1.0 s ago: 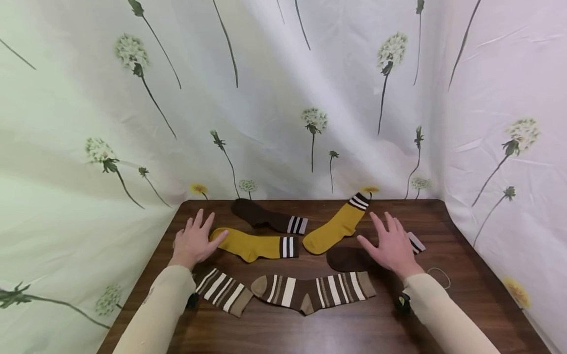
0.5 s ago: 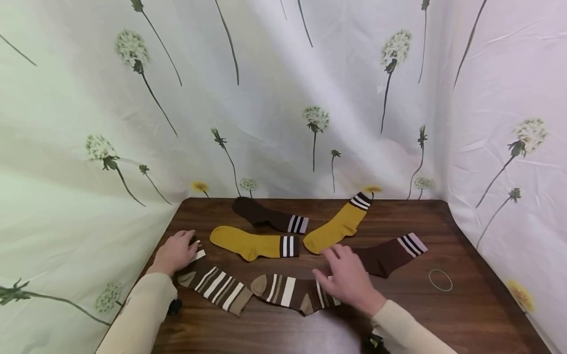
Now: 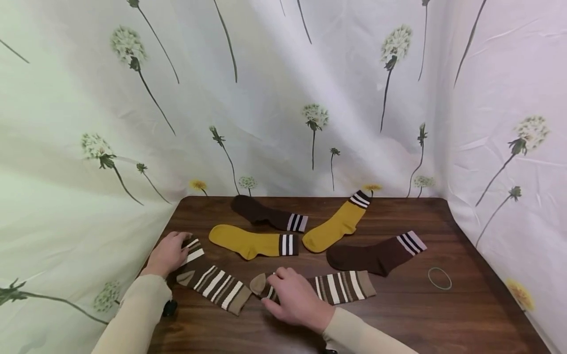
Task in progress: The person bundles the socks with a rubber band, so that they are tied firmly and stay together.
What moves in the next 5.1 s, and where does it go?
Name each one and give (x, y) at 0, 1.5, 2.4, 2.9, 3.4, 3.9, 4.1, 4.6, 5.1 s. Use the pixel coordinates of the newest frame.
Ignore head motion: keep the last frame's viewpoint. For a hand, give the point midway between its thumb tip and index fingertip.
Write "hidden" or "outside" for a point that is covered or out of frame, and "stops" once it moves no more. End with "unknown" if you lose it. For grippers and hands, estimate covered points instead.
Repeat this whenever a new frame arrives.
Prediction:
brown and white striped sock: (205, 279) (200, 278) (199, 279) (205, 274) (221, 262) (243, 254) (256, 253) (280, 261) (298, 272)
left hand: (177, 243) (172, 249) (158, 248) (154, 244) (166, 236) (184, 233) (194, 236) (214, 248) (232, 263)
right hand: (254, 291) (235, 293) (237, 289) (242, 279) (264, 264) (293, 251) (306, 247) (332, 247) (351, 255)

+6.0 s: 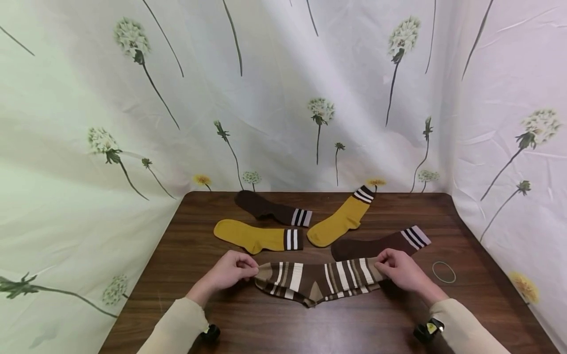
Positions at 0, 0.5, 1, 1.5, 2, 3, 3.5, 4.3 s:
brown and white striped sock: (314, 278) (315, 283) (315, 283) (313, 282) (309, 277) (304, 269) stops
brown and white striped sock: (308, 301) (308, 301) (308, 301) (305, 300) (303, 297) (299, 288) stops
left hand: (247, 270) (248, 274) (250, 274) (252, 272) (249, 268) (246, 259) (246, 259) (235, 249)
right hand: (364, 264) (364, 270) (363, 272) (357, 279) (352, 274) (343, 261) (341, 257) (339, 250)

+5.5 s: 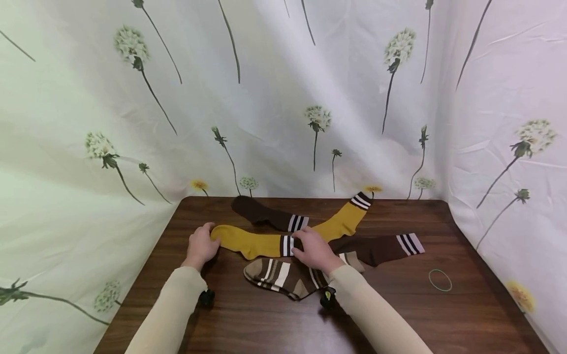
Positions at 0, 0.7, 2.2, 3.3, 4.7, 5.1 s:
mustard yellow sock with striped cuff: (254, 244) (255, 245) (259, 240) (283, 247) (307, 264) (307, 273)
left hand: (206, 231) (204, 234) (203, 228) (228, 240) (248, 259) (247, 266)
right hand: (280, 242) (281, 241) (289, 234) (319, 234) (351, 247) (349, 254)

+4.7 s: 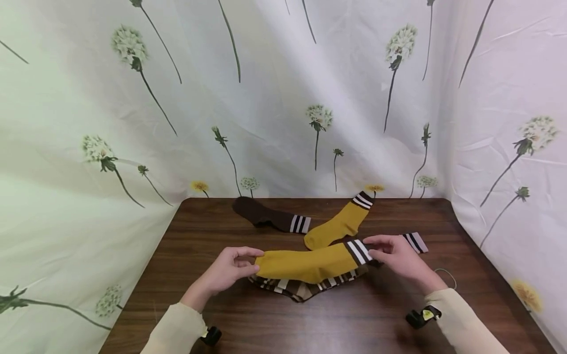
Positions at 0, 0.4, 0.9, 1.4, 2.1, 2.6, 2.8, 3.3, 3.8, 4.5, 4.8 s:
left hand: (250, 261) (250, 268) (250, 269) (247, 269) (247, 268) (248, 268) (247, 268) (250, 261) (276, 253) (302, 251) (302, 249)
right hand: (353, 247) (352, 255) (347, 260) (343, 262) (343, 265) (343, 265) (344, 266) (346, 261) (354, 234) (360, 212) (360, 210)

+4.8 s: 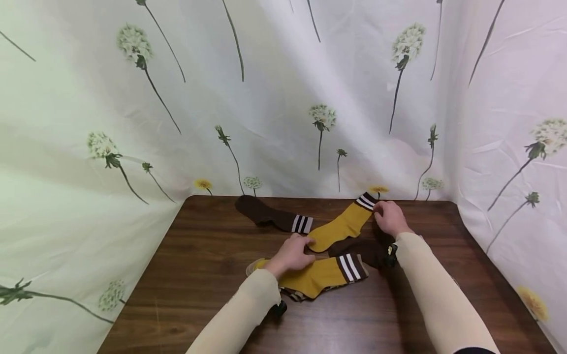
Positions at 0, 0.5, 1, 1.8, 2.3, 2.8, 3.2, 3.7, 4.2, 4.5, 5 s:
mustard yellow sock with striped cuff: (346, 223) (345, 224) (344, 225) (341, 225) (341, 227) (339, 230) (332, 235) (327, 238) (321, 241) (318, 246) (313, 253)
left hand: (303, 249) (300, 250) (299, 250) (298, 248) (293, 240) (288, 240) (279, 242) (269, 242) (261, 239) (257, 238) (251, 242)
right hand: (363, 212) (360, 209) (359, 212) (361, 211) (363, 209) (360, 208) (357, 209) (356, 216) (358, 222) (357, 228) (354, 238)

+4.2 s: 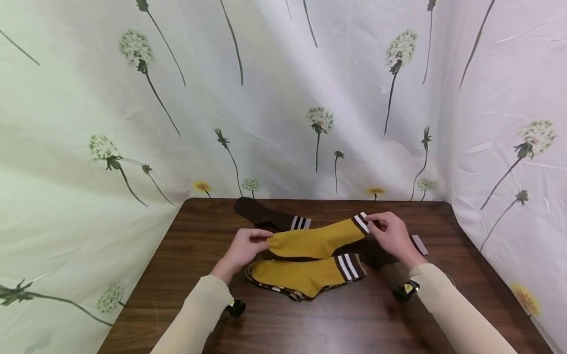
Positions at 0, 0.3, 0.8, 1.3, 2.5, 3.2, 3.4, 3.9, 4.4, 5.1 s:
mustard yellow sock with striped cuff: (320, 241) (317, 246) (312, 253) (309, 260) (305, 274) stops
left hand: (260, 240) (256, 239) (250, 243) (245, 249) (243, 261) (244, 265) (245, 266) (245, 265) (246, 262) (247, 258)
right hand: (355, 222) (354, 228) (351, 238) (352, 245) (347, 262) (347, 268) stops

